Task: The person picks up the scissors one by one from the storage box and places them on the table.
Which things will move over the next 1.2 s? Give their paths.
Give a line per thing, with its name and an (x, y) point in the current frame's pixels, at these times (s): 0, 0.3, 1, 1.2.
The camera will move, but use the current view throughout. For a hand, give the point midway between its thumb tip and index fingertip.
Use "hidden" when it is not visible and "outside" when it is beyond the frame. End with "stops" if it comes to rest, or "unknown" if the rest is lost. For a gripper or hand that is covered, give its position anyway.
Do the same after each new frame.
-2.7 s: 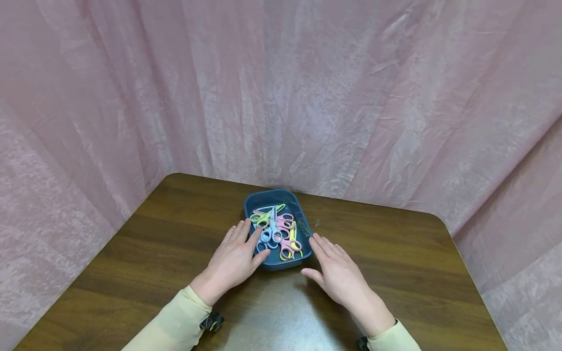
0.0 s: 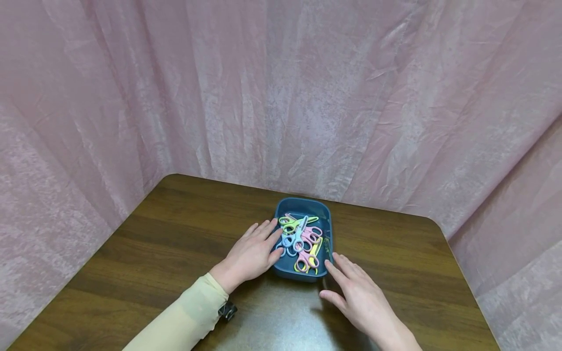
right hand: (320, 275) (321, 264) (319, 258) (320, 259)

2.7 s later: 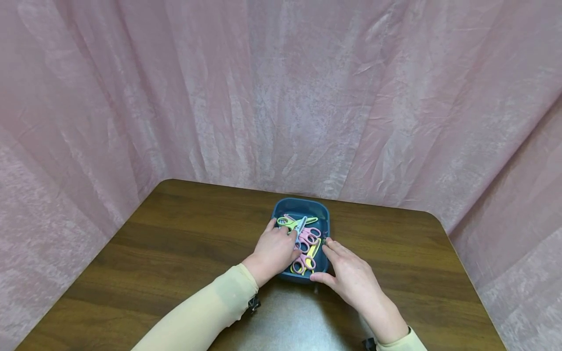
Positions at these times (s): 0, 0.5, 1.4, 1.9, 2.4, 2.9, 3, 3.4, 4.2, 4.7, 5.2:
light blue scissors: (298, 232) (298, 232) (298, 231) (298, 231) (299, 231) (296, 228) (292, 226) (282, 222) (253, 224) (235, 231) (222, 231)
left hand: (295, 242) (295, 242) (295, 240) (296, 241) (297, 240) (292, 236) (289, 236) (278, 232) (249, 236) (231, 243) (218, 242)

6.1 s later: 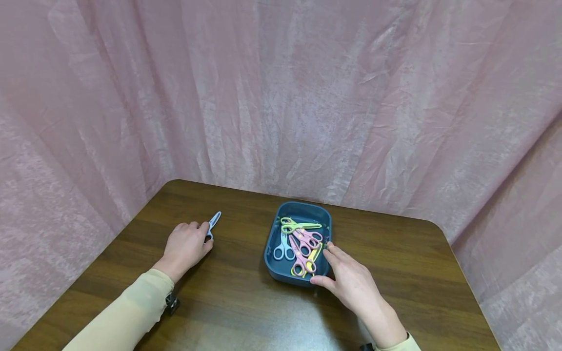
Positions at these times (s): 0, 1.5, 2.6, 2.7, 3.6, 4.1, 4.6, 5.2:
light blue scissors: (210, 227) (205, 227) (201, 223) (199, 222) (192, 211) (185, 206) (179, 203) (172, 199)
left hand: (206, 236) (211, 244) (208, 238) (208, 238) (201, 226) (194, 219) (188, 214) (182, 211)

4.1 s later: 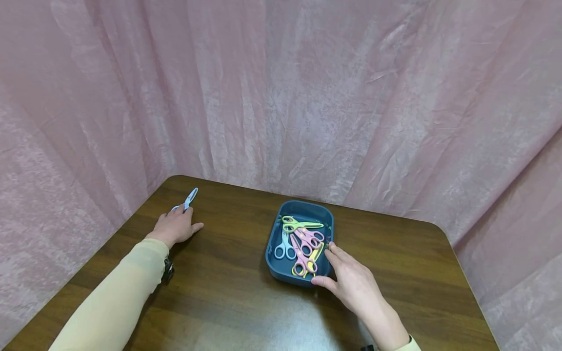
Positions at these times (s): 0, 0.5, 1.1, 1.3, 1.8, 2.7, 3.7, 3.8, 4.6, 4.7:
light blue scissors: (186, 204) (180, 200) (173, 196) stops
left hand: (195, 215) (189, 211) (183, 207) (181, 207) (180, 206) (180, 202) (199, 202) (202, 203) (217, 208) (218, 208)

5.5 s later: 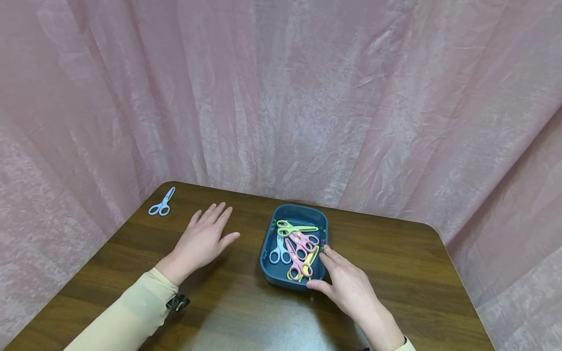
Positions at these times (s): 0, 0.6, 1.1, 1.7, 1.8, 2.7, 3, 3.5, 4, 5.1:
left hand: (232, 220) (248, 229) (263, 236) (279, 246) (281, 247) (295, 261) (298, 263) (301, 268) (304, 270) (300, 272)

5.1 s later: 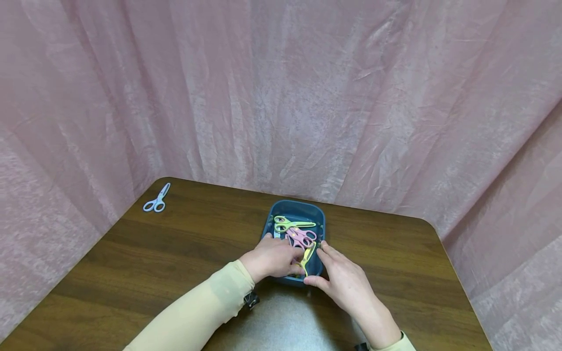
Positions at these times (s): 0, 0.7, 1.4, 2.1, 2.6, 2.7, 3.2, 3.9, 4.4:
pink scissors: (296, 256) (296, 255) (293, 250) (290, 248) (287, 248) (287, 247) (280, 243) (273, 233) (267, 227)
left hand: (297, 269) (296, 269) (296, 261) (291, 257) (287, 255) (285, 254) (280, 250) (274, 241) (267, 240)

